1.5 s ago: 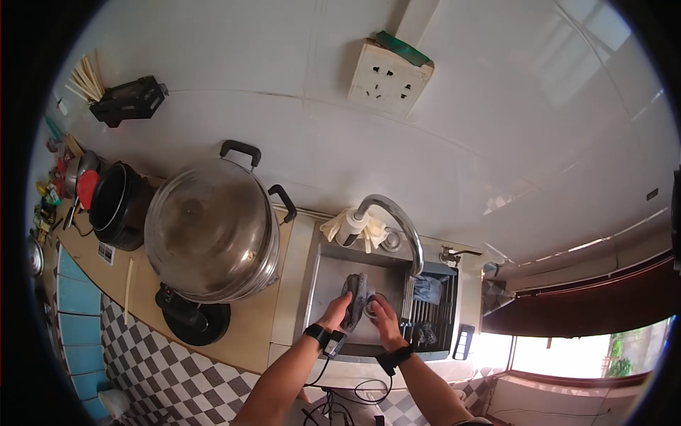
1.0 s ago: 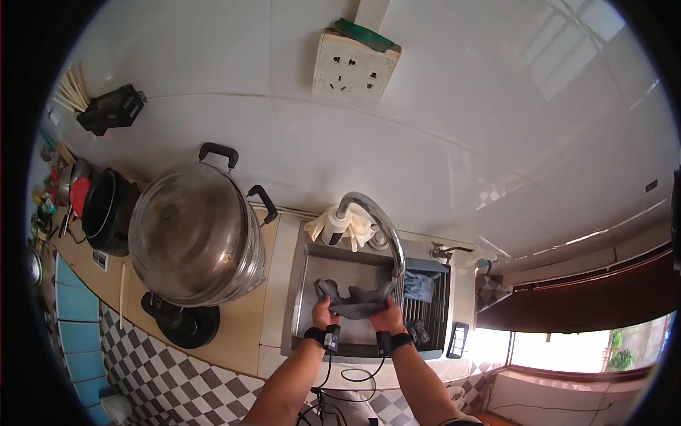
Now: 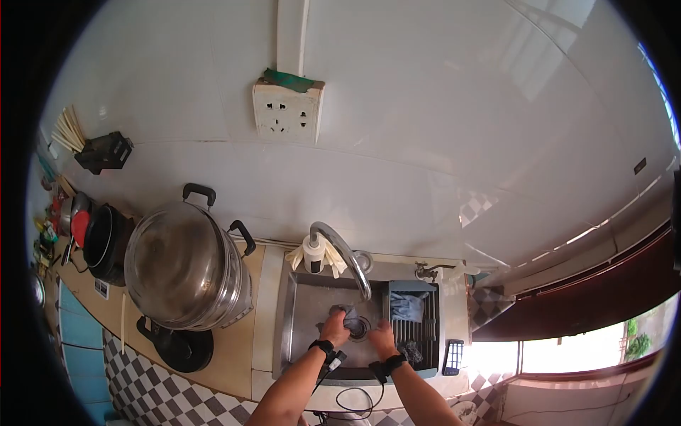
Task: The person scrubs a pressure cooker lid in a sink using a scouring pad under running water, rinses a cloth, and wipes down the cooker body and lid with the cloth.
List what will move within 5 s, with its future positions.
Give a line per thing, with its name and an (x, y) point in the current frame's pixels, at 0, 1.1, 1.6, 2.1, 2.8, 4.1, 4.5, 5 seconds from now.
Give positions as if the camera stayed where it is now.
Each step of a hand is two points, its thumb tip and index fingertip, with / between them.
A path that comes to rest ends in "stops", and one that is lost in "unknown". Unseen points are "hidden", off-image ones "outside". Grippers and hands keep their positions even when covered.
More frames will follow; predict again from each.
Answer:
gray cloth: (349, 321) (348, 310) (340, 313) (347, 316) (346, 350) (356, 312) (356, 307) (360, 303)
left hand: (346, 326)/(345, 315) (338, 296)/(343, 294) (331, 304)/(330, 295) (335, 320)/(342, 304) (339, 346)/(347, 338) (347, 306)/(345, 304) (336, 309)/(334, 309) (349, 296)/(357, 298)
right hand: (365, 329)/(371, 320) (345, 320)/(353, 306) (344, 301)/(339, 302) (353, 302)/(342, 301) (342, 350)/(340, 352) (357, 308)/(353, 311) (356, 302)/(356, 297) (346, 312)/(350, 297)

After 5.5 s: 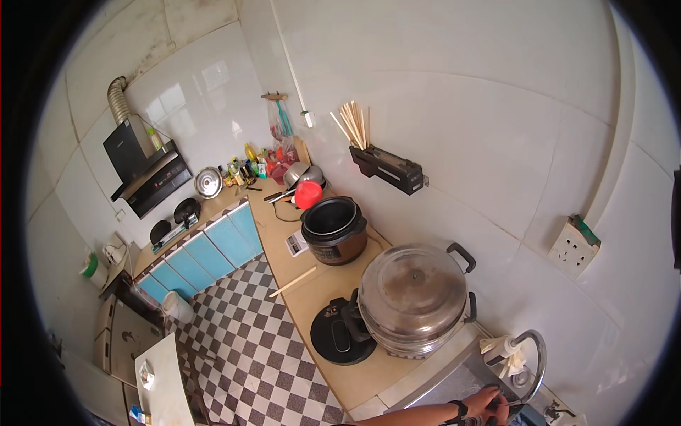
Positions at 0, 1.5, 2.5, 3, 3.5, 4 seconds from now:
gray cloth: (494, 405) hidden (488, 411) (507, 410) (494, 405) outside
left hand: (492, 403)/(501, 394) (475, 417)/(475, 416) (491, 401)/(490, 397) (503, 410)/(505, 407) (491, 400)/(506, 391) outside/(468, 425)
right hand: (486, 402)/(486, 400) (466, 421)/(464, 424) (498, 403)/(491, 404) (502, 404)/(495, 402) (501, 399)/(493, 397) outside

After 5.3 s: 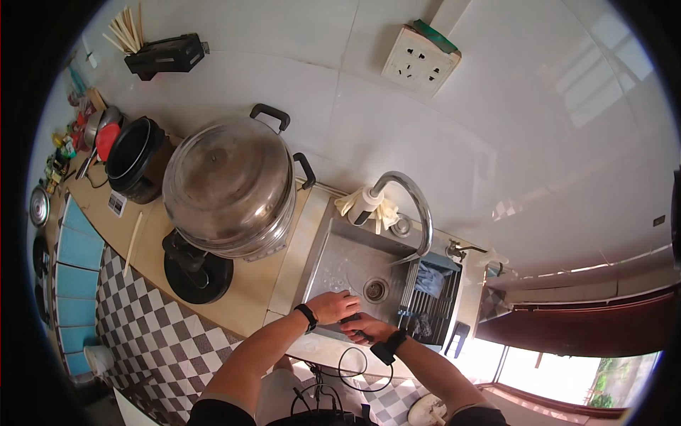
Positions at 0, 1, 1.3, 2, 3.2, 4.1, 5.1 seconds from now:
gray cloth: (352, 319) (341, 300) (327, 303) (312, 306) (82, 285) (96, 208) (153, 172)
left hand: (346, 317)/(354, 309) (335, 308)/(333, 302) (320, 317)/(310, 303) (309, 325)/(293, 310) (73, 297)/(72, 288) (95, 200)/(101, 195) (121, 185)/(122, 178)
right hand: (342, 326)/(349, 328) (346, 302)/(346, 290) (353, 244)/(360, 232) (337, 264)/(336, 261) (92, 266)/(93, 260) (97, 214)/(103, 211) (140, 171)/(143, 173)

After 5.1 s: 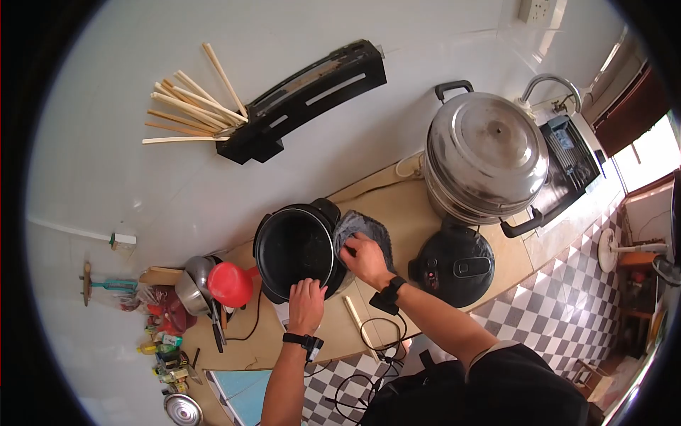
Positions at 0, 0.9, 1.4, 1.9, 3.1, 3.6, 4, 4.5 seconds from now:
gray cloth: (363, 235) (341, 207) (360, 221) (377, 248) (547, 367) (603, 312) (595, 371) (588, 364)
black and brown pressure cooker body: (301, 252) (303, 253) (313, 253) (315, 250) stops
pair of wooden chopsticks: (359, 323) (359, 323) (359, 323) (359, 323) (355, 312) (517, 283) (550, 233) (556, 234)
left hand: (326, 289)/(319, 283) (327, 290)/(322, 284) (325, 296)/(322, 291) (324, 295)/(322, 290) (362, 318)/(356, 316) (523, 275)/(514, 277) (552, 224)/(544, 225) (557, 227)/(549, 224)
right hand: (345, 250)/(348, 250) (319, 203)/(319, 203) (347, 209)/(348, 209) (368, 262)/(366, 266) (562, 368)/(560, 362) (613, 327)/(612, 320) (605, 375)/(606, 368) (595, 376)/(595, 370)

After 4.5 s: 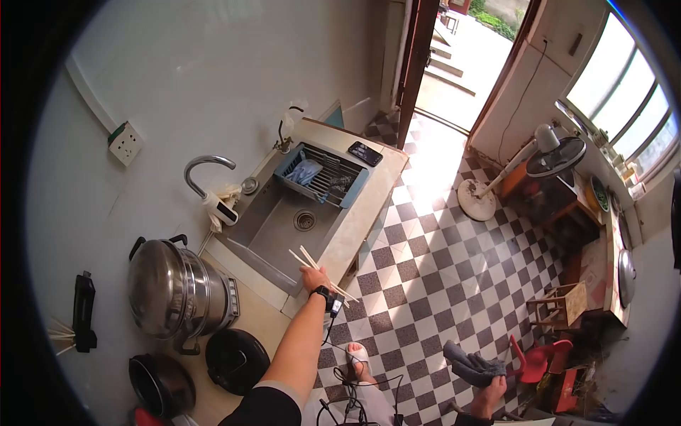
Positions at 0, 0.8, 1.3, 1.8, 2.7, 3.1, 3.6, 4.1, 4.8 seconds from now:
gray cloth: (472, 365) (398, 368) outside outside (175, 390) (187, 396) (199, 395) (193, 381) (189, 402)
left hand: (322, 267)/(310, 272) (265, 359)/(265, 356) (162, 424)/(162, 422) (143, 400)/(141, 397) (143, 395)/(148, 393) stops
right hand: (496, 369)/(490, 364) (423, 371)/(412, 361) outside outside/(188, 415) (166, 400)/(162, 388) (176, 410)/(172, 400) (187, 405)/(183, 396) (178, 385)/(179, 380) (174, 411)/(172, 400)

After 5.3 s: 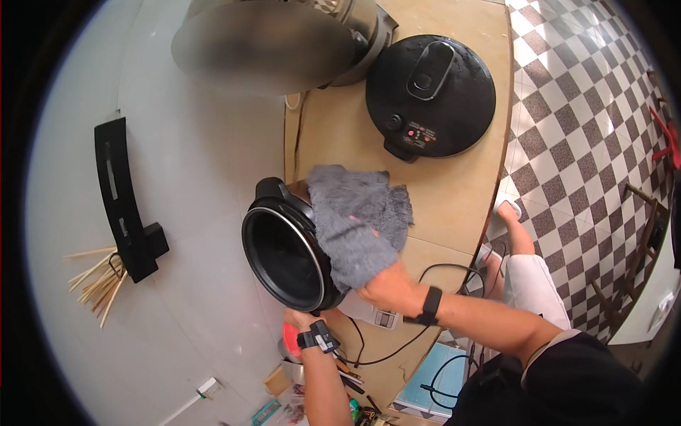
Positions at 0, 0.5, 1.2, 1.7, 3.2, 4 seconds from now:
gray cloth: (356, 224) (344, 220) (375, 222) (341, 181) (335, 162) (352, 159)
black and brown pressure cooker body: (298, 247) (305, 239) (309, 239) (309, 245) (307, 228) (310, 219)
left hand: (290, 289)/(298, 283) (288, 285)/(297, 281) (301, 302)/(301, 290) (331, 295)/(343, 296) (333, 269)/(329, 275) (331, 269)/(323, 272)
right hand: (346, 266)/(333, 246) (352, 266)/(341, 253) (355, 257)/(347, 232) (321, 211)/(301, 190) (314, 181)/(315, 182) (336, 195)/(340, 192)

